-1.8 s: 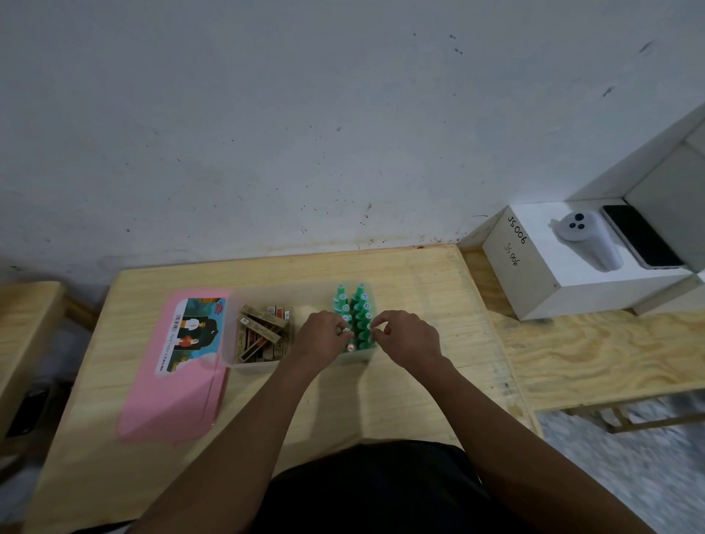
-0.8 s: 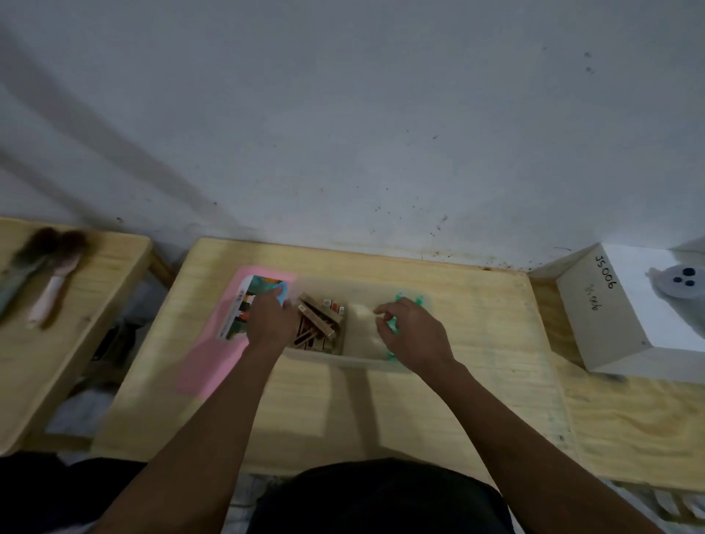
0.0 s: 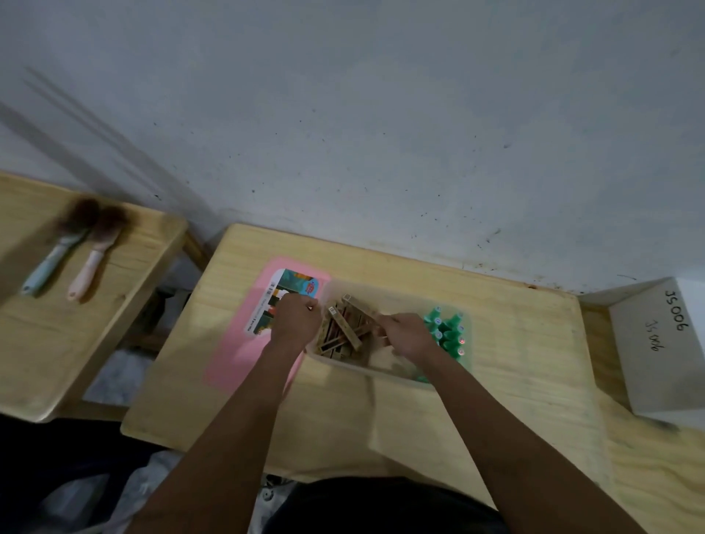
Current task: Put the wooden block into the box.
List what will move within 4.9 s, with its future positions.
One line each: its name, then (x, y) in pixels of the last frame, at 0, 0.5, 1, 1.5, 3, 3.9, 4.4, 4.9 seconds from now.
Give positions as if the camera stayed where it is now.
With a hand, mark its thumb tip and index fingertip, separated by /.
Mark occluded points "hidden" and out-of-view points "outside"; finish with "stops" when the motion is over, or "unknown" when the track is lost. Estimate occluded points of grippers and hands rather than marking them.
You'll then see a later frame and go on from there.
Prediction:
right hand: (379, 315)/(374, 335) (375, 327)/(375, 329) (353, 331)/(352, 326) (332, 312)/(339, 311) (331, 301)/(338, 293) (349, 296)/(342, 303) (341, 294)/(340, 296) (329, 312)/(324, 315)

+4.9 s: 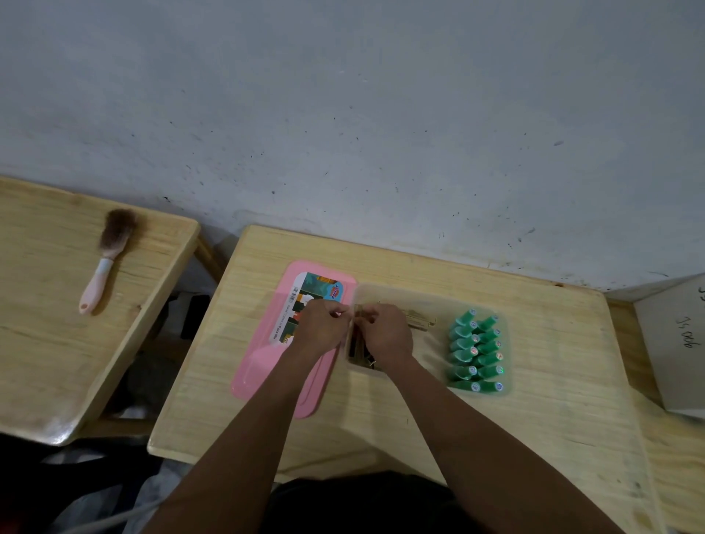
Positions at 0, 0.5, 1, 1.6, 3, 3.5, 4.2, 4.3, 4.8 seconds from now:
wooden block with red and black stripe: hidden hidden hidden hidden (376, 345) (371, 341) (365, 335) stops
right hand: (359, 318)/(354, 321) (381, 334)/(377, 336) (361, 332)/(373, 342) (405, 359)/(394, 359) (378, 343)/(380, 324) (356, 331)/(357, 325) (407, 354)/(414, 355) (402, 352)/(408, 359) (418, 331)/(412, 319)

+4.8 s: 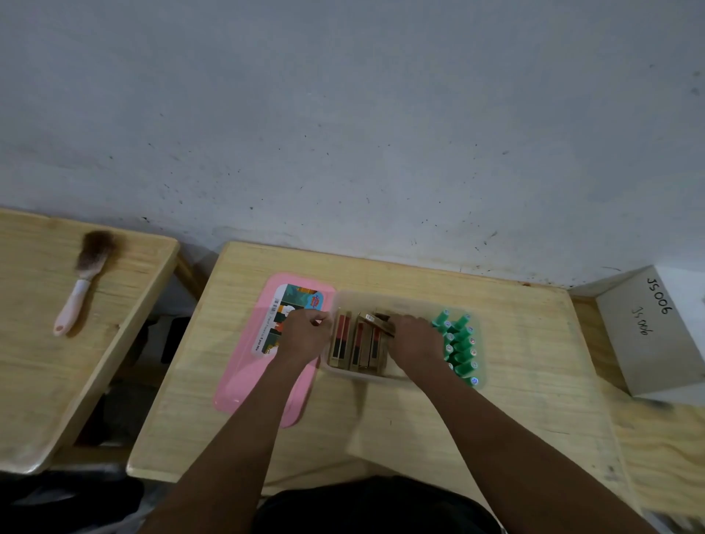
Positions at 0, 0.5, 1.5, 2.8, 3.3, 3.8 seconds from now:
wooden block with red and black stripe: (377, 324) (372, 325) (351, 331) (352, 339) stops
wooden block with red and black stripe: hidden hidden hidden (378, 338) (391, 332) (388, 332)
right hand: (396, 333)/(391, 323) (389, 323)/(377, 329) (342, 341)/(358, 353) (368, 356)/(383, 349) (400, 326)/(394, 350) (397, 324)/(381, 332)

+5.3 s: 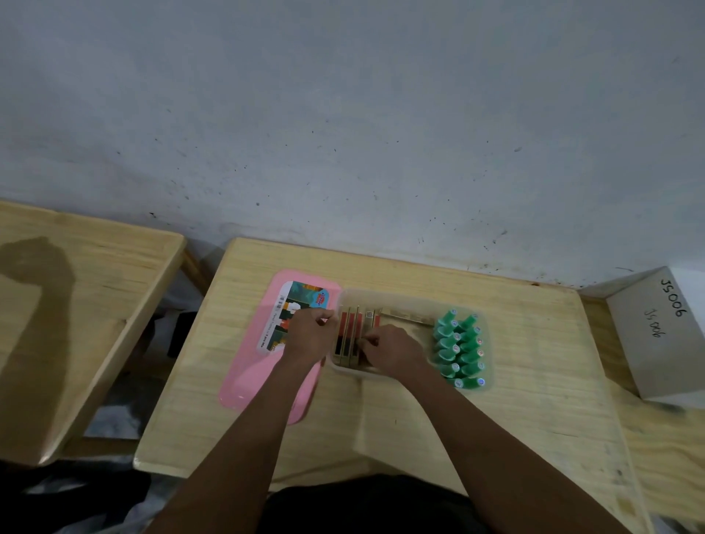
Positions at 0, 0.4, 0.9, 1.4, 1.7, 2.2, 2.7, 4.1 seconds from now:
wooden block with red and black stripe: (368, 330) (368, 334) (369, 330) (375, 330) (390, 337) (385, 326) (383, 332) (366, 340)
right hand: (363, 340)/(363, 352) (370, 349)/(375, 328) (369, 346)/(381, 345) (372, 339)/(394, 349) (389, 321)/(402, 349) (394, 345)/(398, 341) (395, 351)/(385, 355) (390, 338)/(396, 337)

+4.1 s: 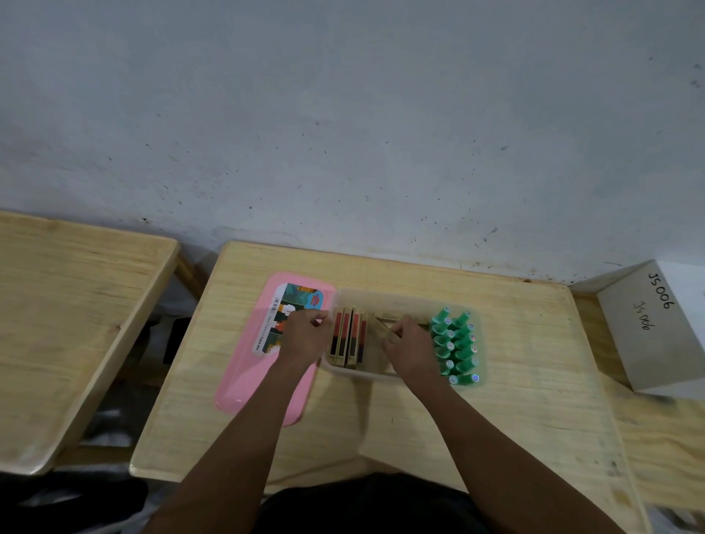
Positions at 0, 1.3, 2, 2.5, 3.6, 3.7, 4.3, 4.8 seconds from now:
wooden block with red and black stripe: (397, 318) (382, 322) (384, 327) (387, 328) (369, 340) stops
left hand: (328, 316)/(324, 310) (329, 315)/(324, 309) (328, 315)/(324, 310) (328, 315)/(324, 308) (328, 315)/(325, 310) (328, 315)/(325, 310) (299, 323)/(274, 319) (266, 346)/(243, 354)
right hand: (384, 337)/(391, 336) (400, 327)/(397, 322) (385, 331)/(387, 329) (385, 331)/(383, 326) (372, 326)/(366, 310) (372, 326)/(368, 309) (366, 344)/(365, 337) (360, 377)/(359, 376)

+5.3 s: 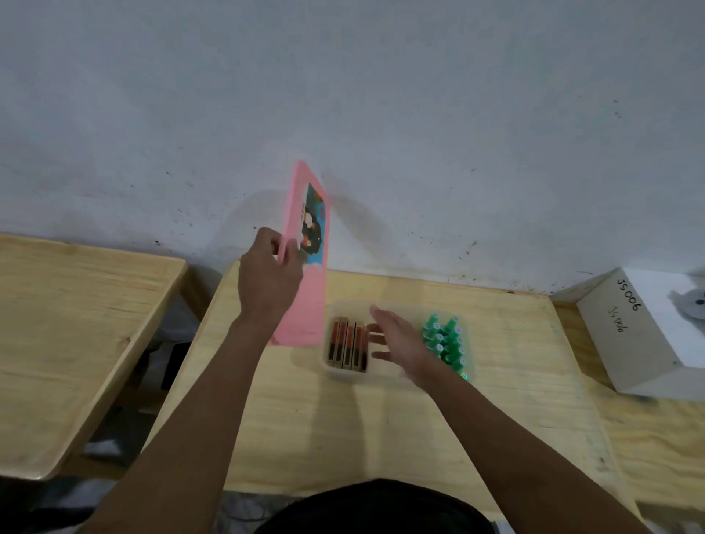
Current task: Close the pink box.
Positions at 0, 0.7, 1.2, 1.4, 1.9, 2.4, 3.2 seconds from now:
pink lid with picture sticker: (305, 259) (398, 337) (402, 340) (400, 341) (392, 341) (394, 341) (399, 340)
left hand: (294, 238)/(283, 246) (321, 293)/(324, 303) (335, 321)/(321, 321) (338, 329)/(323, 329) (347, 337)/(341, 305) (364, 335)/(351, 300) (331, 323)/(335, 339)
right hand: (373, 308)/(366, 317) (459, 313)/(460, 308) (446, 304)/(451, 301) (446, 311)/(448, 303) (445, 319)/(444, 314) (433, 320)/(440, 307) (460, 334)/(456, 335)

